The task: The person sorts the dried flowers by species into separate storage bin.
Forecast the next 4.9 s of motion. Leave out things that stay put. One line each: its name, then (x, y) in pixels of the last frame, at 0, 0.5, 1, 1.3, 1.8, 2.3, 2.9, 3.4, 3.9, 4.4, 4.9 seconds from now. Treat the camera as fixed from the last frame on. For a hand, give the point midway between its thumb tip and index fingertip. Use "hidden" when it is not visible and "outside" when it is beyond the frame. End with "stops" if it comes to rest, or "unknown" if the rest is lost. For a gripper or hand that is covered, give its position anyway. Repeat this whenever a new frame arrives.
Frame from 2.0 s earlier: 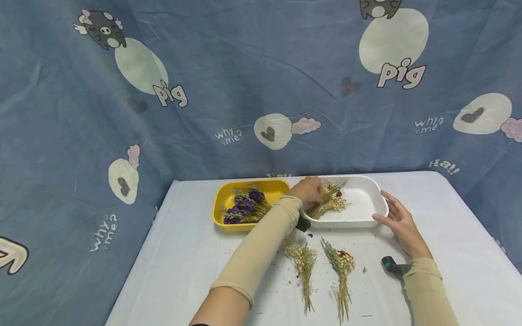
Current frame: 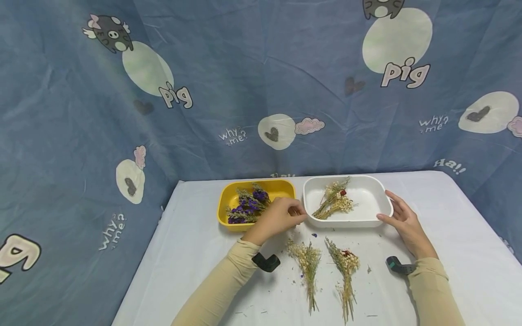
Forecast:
dried bunch with cream blossoms and green sprigs: (309, 268) (309, 268) (309, 268) (309, 268) (309, 268) (310, 267) (309, 267) (309, 266) (308, 266) (307, 263) (307, 257)
left hand: (298, 217) (291, 242) (295, 265) (299, 276) (304, 285) (303, 282) (296, 276) (297, 275) (295, 273) (292, 270) (292, 263)

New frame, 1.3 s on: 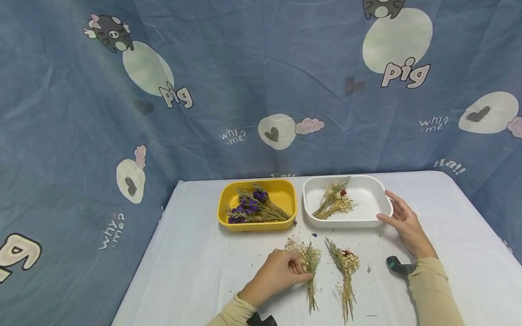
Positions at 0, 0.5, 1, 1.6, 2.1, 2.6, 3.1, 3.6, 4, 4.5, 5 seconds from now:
dried bunch with cream blossoms and green sprigs: (310, 267) (310, 267) (310, 267) (309, 266) (309, 266) (308, 266) (307, 263) (307, 257) (310, 245) (317, 231) (325, 218)
left hand: (299, 276) (304, 285) (303, 281) (296, 275) (297, 275) (295, 273) (292, 270) (292, 263) (295, 252) (301, 235) (308, 225)

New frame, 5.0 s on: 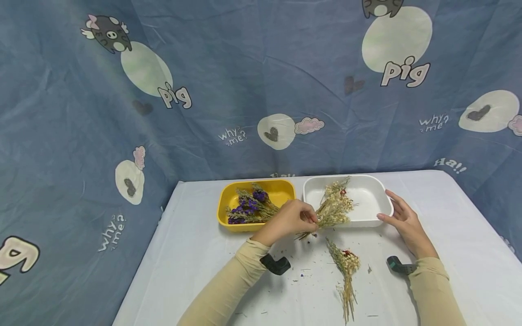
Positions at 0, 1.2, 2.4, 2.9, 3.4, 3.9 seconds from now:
dried bunch with cream blossoms and green sprigs: (325, 218) (337, 203) (345, 211) stops
left hand: (308, 226) (323, 204) (331, 211) (328, 206) (332, 214) (333, 246)

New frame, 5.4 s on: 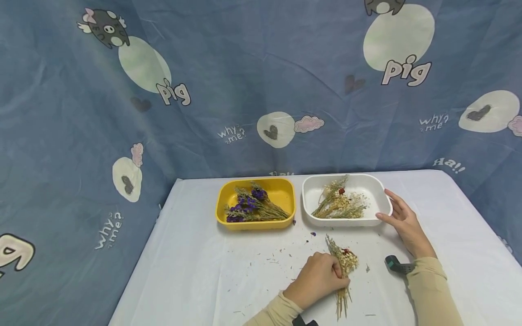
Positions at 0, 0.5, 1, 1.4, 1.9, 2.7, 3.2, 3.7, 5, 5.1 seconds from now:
dried bunch with cream blossoms and a red flower: (343, 271) (341, 269) (339, 266) (338, 266) (338, 262) (335, 236) (337, 220) (338, 209) (341, 203) (341, 203)
left hand: (335, 279) (332, 273) (329, 268) (328, 268) (329, 264) (326, 240) (326, 224) (326, 210) (325, 202) (325, 203)

